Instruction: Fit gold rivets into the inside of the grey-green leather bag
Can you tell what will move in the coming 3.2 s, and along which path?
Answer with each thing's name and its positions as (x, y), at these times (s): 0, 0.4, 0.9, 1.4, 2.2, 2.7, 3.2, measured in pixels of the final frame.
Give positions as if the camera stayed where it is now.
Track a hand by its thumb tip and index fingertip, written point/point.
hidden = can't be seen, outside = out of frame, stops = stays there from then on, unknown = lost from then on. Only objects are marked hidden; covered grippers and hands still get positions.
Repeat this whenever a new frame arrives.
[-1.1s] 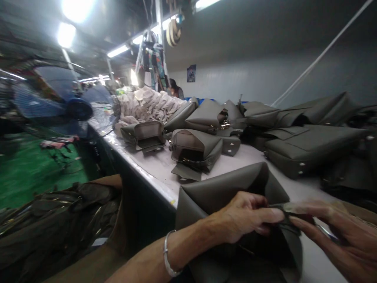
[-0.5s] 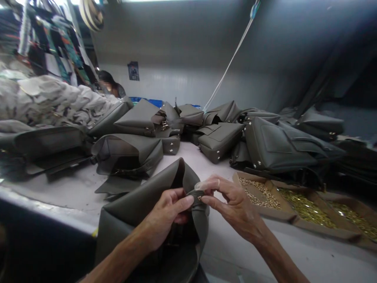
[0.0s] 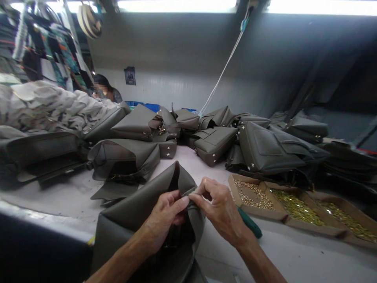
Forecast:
grey-green leather bag: (152, 228) (148, 233) (144, 237) (143, 241) (150, 224) (154, 229) (162, 222)
left hand: (193, 196)/(193, 204) (195, 201)/(199, 206) (196, 203)/(195, 210) (188, 187)/(192, 207) (145, 244)/(137, 202) (90, 225)/(112, 200) (94, 221)/(117, 217)
right hand: (190, 192)/(197, 200) (196, 199)/(201, 201) (194, 196)/(200, 202) (184, 218)/(207, 223) (180, 193)/(192, 204) (197, 205)/(217, 212) (127, 210)/(126, 213)

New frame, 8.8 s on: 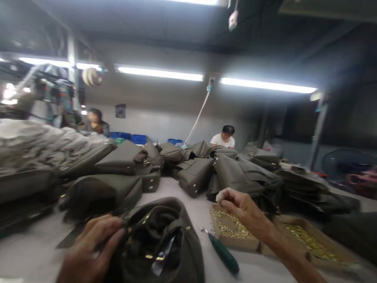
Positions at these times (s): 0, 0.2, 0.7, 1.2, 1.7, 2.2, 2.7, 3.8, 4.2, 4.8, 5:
grey-green leather bag: (159, 244) (150, 264) (131, 263) (133, 259) (140, 261) (144, 266) (146, 268) (152, 248) (165, 245) (163, 243) (160, 244)
small gold rivet: (219, 203) (153, 217) (120, 219) (120, 220) hidden hidden hidden hidden hidden (131, 223) (125, 228)
left hand: (125, 229)/(123, 225) (119, 226)/(120, 224) (116, 222)/(119, 221) (115, 226)/(119, 226) (107, 236)/(117, 224) (104, 233)/(114, 215) (102, 235)/(110, 218) (111, 230)/(111, 217) (119, 228)/(123, 214) (120, 215)/(126, 211) (117, 213)/(123, 212)
right hand: (219, 203)/(218, 206) (156, 214)/(157, 217) (120, 218)/(123, 222) (120, 220)/(124, 217) (125, 231)/(121, 233) (121, 246)/(108, 244) (117, 256)/(104, 252) (121, 251)/(116, 257) (142, 228)/(140, 229) (132, 222)/(132, 224) (128, 227)/(126, 230)

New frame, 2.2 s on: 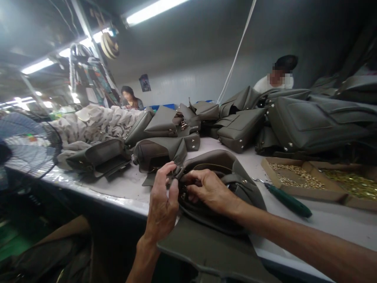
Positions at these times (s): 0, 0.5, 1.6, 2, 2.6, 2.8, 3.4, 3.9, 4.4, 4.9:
grey-green leather bag: (215, 204) (217, 206) (219, 192) (231, 191) (229, 190) (226, 190) (214, 193) (213, 193) (217, 191) (223, 192)
small gold rivet: hidden hidden hidden hidden (194, 172) (189, 176) (181, 185) hidden hidden hidden
left hand: (175, 179)/(177, 166) (173, 180)/(174, 169) (179, 177)/(175, 168) (183, 176)/(183, 166) (181, 167)/(184, 164) (178, 166)/(182, 165) (174, 175)/(180, 173) (174, 175)/(180, 171) (177, 175)/(180, 170) (180, 175)/(180, 172)
right hand: (189, 189)/(179, 187) (189, 195)/(179, 192) (192, 192)/(190, 196) (204, 177)/(203, 178) (195, 172)/(195, 174) (192, 176)/(192, 178) (184, 184)/(182, 189) (183, 180)/(184, 185) (184, 181)/(187, 181) (187, 178)/(193, 180)

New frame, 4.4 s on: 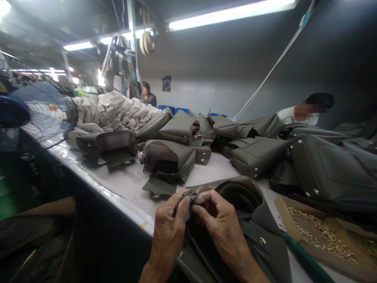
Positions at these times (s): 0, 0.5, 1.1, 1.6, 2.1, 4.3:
grey-green leather bag: (233, 232) (238, 234) (237, 235) (236, 229) (239, 232) (211, 256)
green-handled screwdriver: (299, 256) (299, 256) (299, 256) (299, 256) (299, 256) (199, 239)
left hand: (188, 195)/(191, 189) (190, 195)/(189, 190) (190, 195)/(189, 188) (186, 201)/(186, 193) (199, 205)/(193, 196) (185, 199)/(182, 195)
right hand: (194, 204)/(197, 206) (197, 201)/(204, 206) (199, 200)/(205, 201) (193, 203)/(200, 206) (200, 201)/(202, 204) outside/(248, 237)

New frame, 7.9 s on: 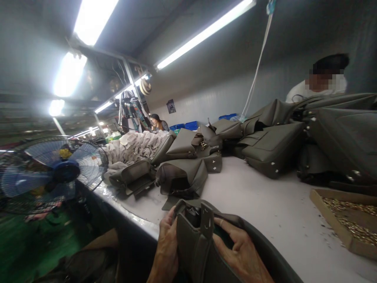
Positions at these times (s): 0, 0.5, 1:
grey-green leather bag: (221, 244) (224, 242) (228, 254)
right hand: (210, 227)/(203, 213) (221, 238)/(200, 212) (222, 236)/(207, 212)

